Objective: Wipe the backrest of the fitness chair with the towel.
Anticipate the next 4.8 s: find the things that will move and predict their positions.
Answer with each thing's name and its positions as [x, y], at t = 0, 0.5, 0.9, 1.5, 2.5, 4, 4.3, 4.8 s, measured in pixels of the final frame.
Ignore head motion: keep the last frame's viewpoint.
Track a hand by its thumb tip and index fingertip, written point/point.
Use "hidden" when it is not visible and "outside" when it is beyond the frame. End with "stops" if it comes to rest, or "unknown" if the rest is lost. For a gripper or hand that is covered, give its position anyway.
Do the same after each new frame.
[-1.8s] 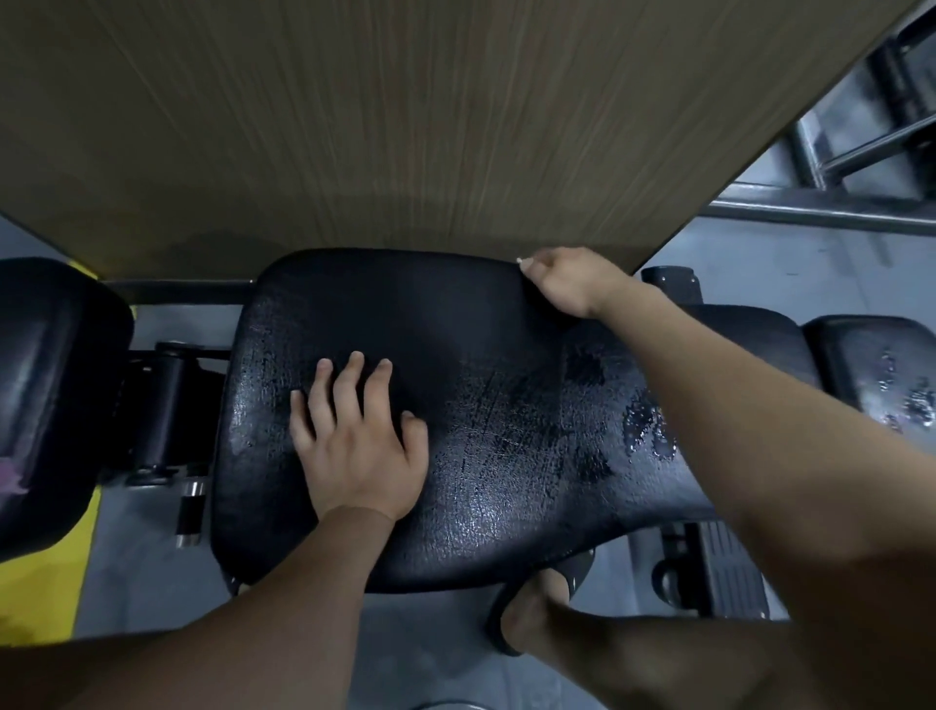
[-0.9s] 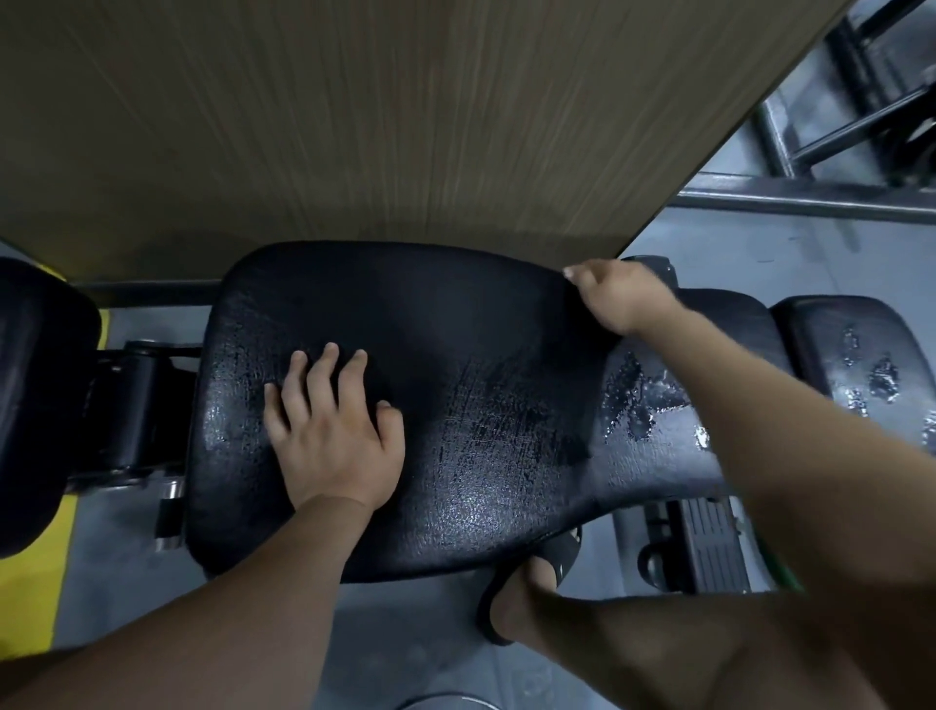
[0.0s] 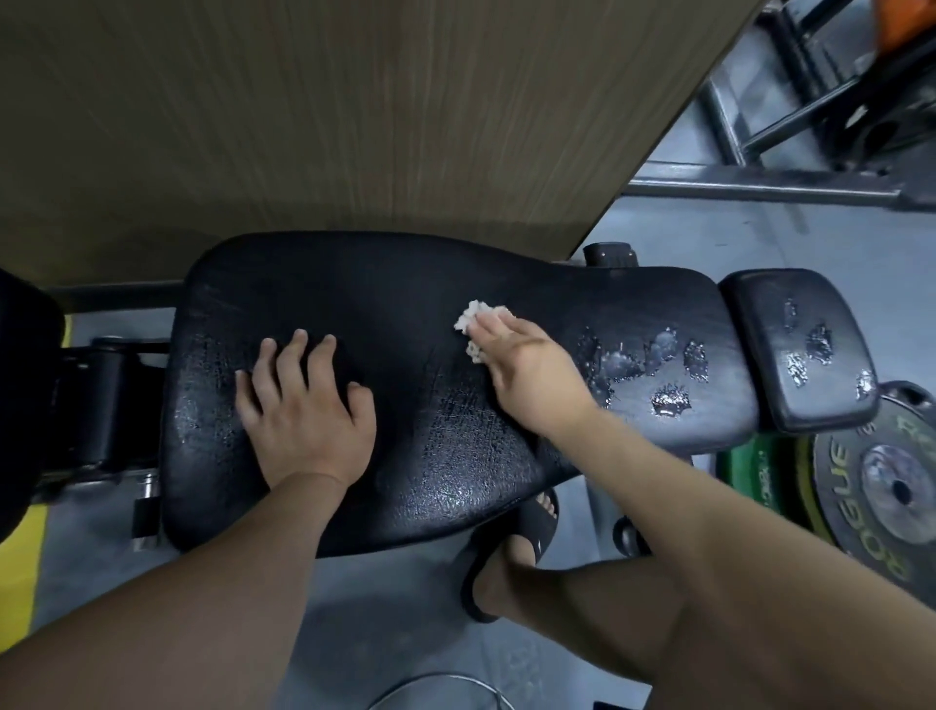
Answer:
small crumpled white towel: [477, 325] [463, 411] [487, 323] [557, 430] [576, 423] [532, 377] [589, 321] [554, 326]
left hand: [347, 385]/[320, 343] [349, 386]/[323, 347] [347, 386]/[321, 347] [405, 419]/[372, 367] [466, 517]/[468, 403] [484, 488]/[489, 374] [484, 488]/[481, 371] [482, 490]/[438, 367]
right hand: [504, 364]/[472, 330] [505, 461]/[460, 419] [507, 353]/[480, 307] [583, 477]/[545, 423] [596, 475]/[566, 425] [564, 411]/[517, 392] [603, 366]/[575, 325] [568, 368]/[538, 335]

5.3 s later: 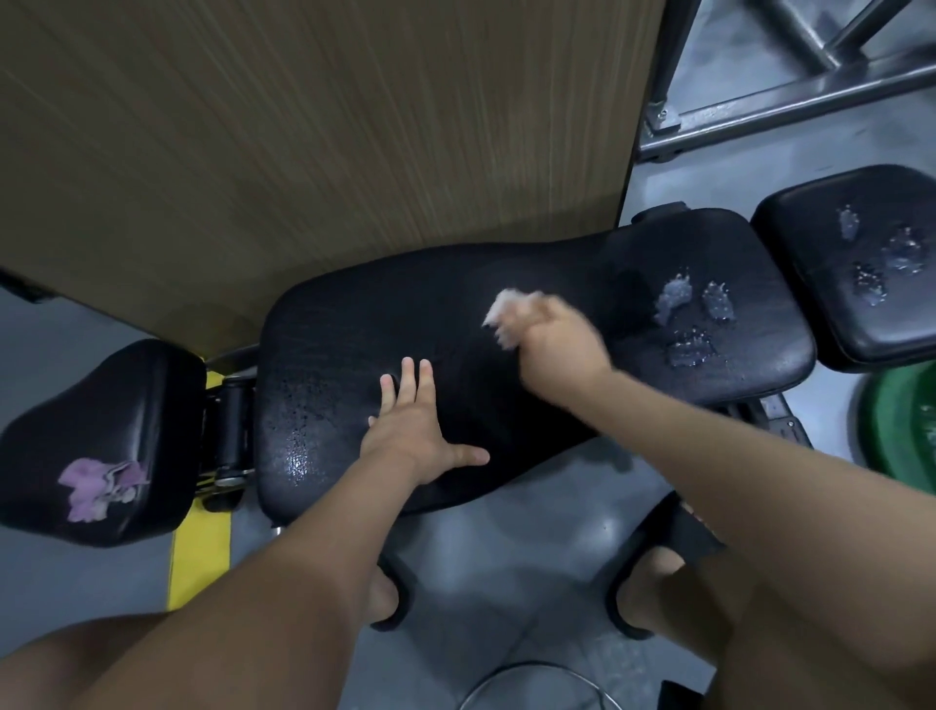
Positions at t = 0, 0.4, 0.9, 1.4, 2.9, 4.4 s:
small crumpled white towel: [506, 312] [511, 310] [501, 384] [494, 435] [603, 431] [460, 511]
left hand: [485, 458]/[421, 360] [470, 466]/[424, 360] [469, 463]/[426, 357] [470, 462]/[426, 355] [471, 473]/[456, 408] [441, 482]/[456, 409]
right hand: [528, 342]/[506, 323] [524, 340]/[505, 319] [516, 392]/[511, 383] [519, 471]/[488, 443] [595, 425]/[604, 439] [464, 506]/[470, 513]

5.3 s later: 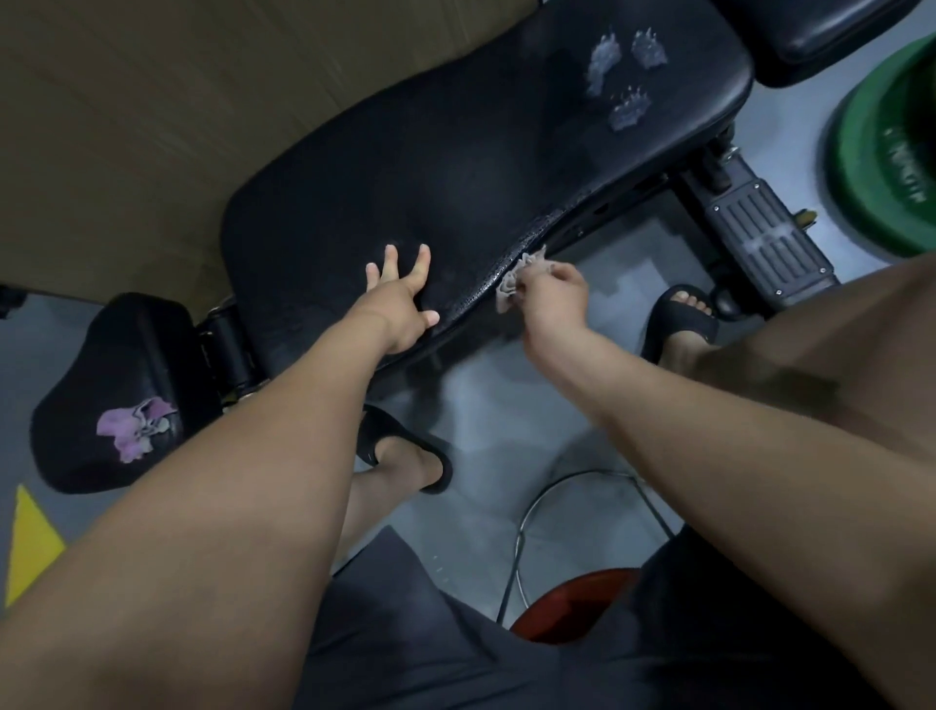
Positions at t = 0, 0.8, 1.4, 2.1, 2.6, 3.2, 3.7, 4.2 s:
small crumpled white towel: [518, 278] [493, 306] [484, 308] [609, 202] [650, 172] [626, 184] [681, 150] [770, 77]
left hand: [428, 313]/[422, 243] [429, 313]/[423, 242] [429, 313]/[423, 241] [427, 314]/[423, 240] [477, 272]/[433, 213] [530, 225]/[499, 150] stops
right hand: [522, 274]/[527, 271] [496, 302]/[515, 290] [483, 310]/[496, 300] [616, 207]/[616, 203] [670, 161]/[669, 172] [633, 178]/[639, 185] [700, 138]/[692, 150] [781, 66]/[750, 91]

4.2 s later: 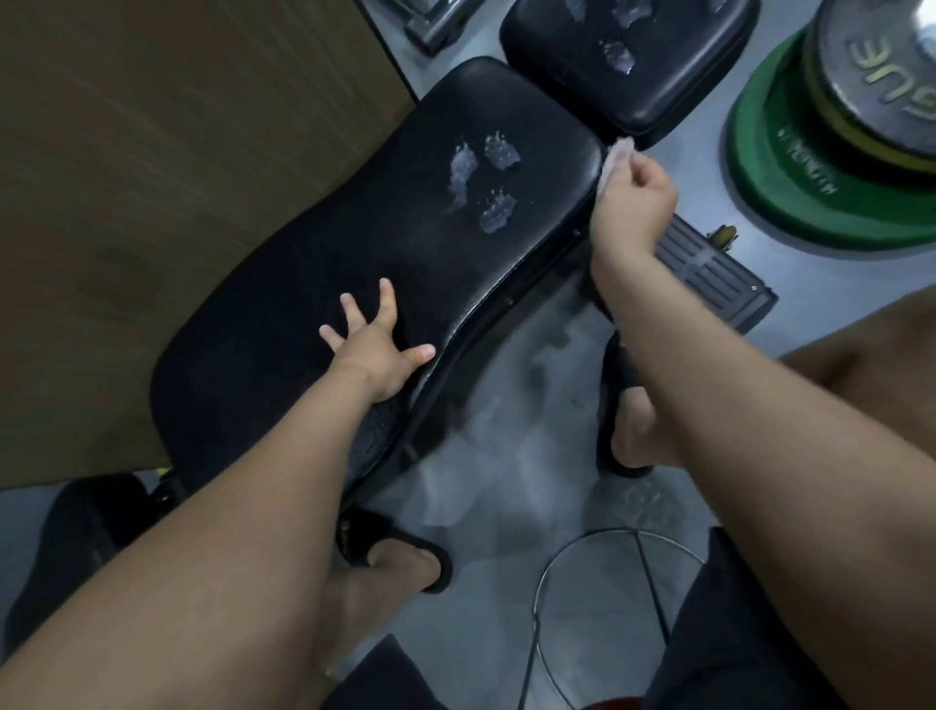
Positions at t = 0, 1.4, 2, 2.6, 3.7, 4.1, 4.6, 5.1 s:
small crumpled white towel: [616, 161] [531, 210] [518, 180] [504, 172] [442, 261] [445, 246] [441, 254] [472, 197]
right hand: [624, 148]/[600, 178] [556, 219]/[553, 219] [527, 176]/[543, 196] [514, 172]/[530, 176] [464, 274]/[446, 265] [476, 263]/[451, 256] [464, 273]/[446, 269] [488, 217]/[475, 199]

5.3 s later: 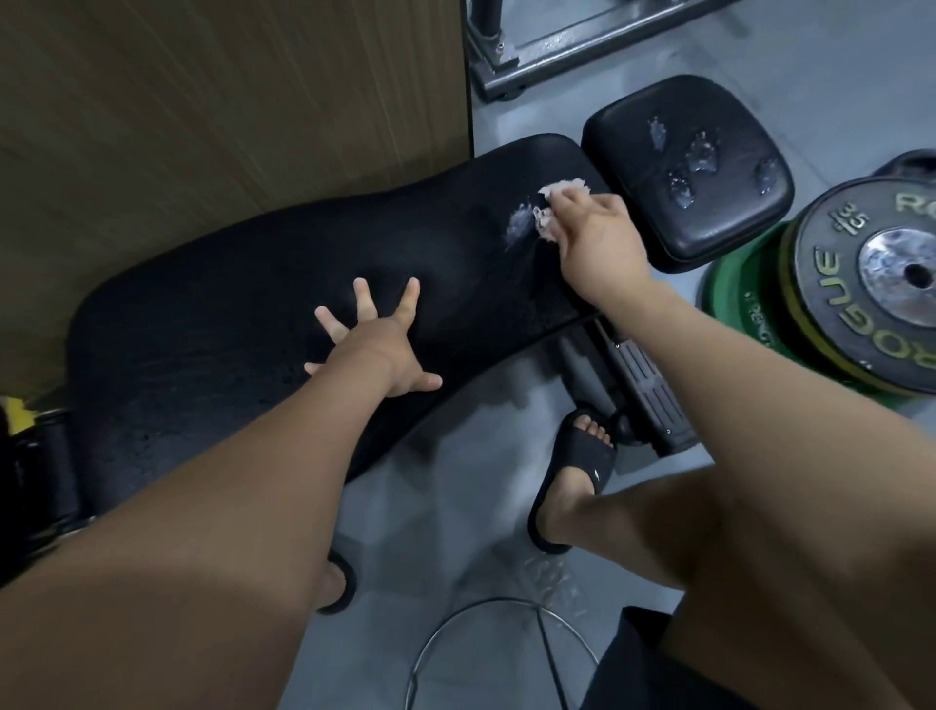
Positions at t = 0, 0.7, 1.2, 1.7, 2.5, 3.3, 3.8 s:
small crumpled white towel: [557, 205] [502, 274] [482, 274] [456, 257] [436, 199] [335, 195] [375, 185]
left hand: [439, 382]/[414, 280] [440, 384]/[415, 276] [441, 382]/[412, 274] [446, 377]/[412, 274] [436, 327]/[396, 271] [421, 323]/[391, 272] [415, 329]/[391, 276]
right hand: [562, 223]/[557, 199] [525, 304]/[504, 287] [500, 300]/[487, 277] [481, 279]/[462, 258] [465, 219]/[442, 202] [341, 187]/[348, 202] [375, 176]/[399, 195]

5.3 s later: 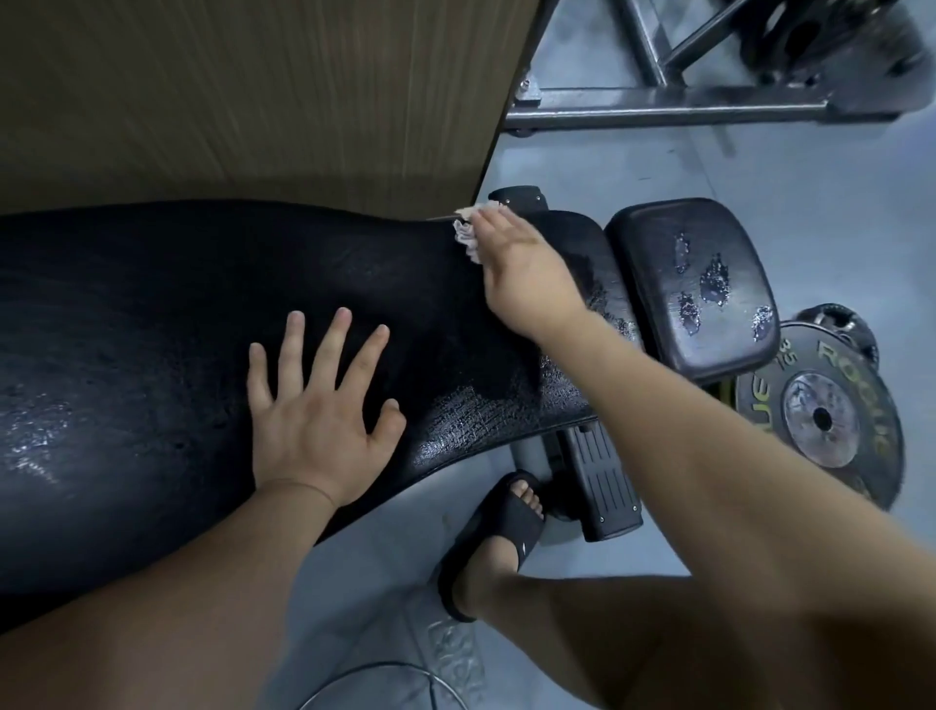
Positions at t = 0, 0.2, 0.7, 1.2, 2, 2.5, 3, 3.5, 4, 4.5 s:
small crumpled white towel: [474, 230] [576, 218] [579, 252] [598, 300] [609, 312] [472, 350] [473, 306] [483, 250] [522, 220] [541, 228]
right hand: [495, 252]/[478, 224] [604, 236]/[593, 229] [590, 290]/[579, 273] [607, 338]/[593, 320] [598, 344]/[606, 318] [502, 397]/[469, 343] [510, 350]/[467, 309] [517, 285]/[482, 251] [539, 241]/[538, 229] [562, 247]/[558, 242]

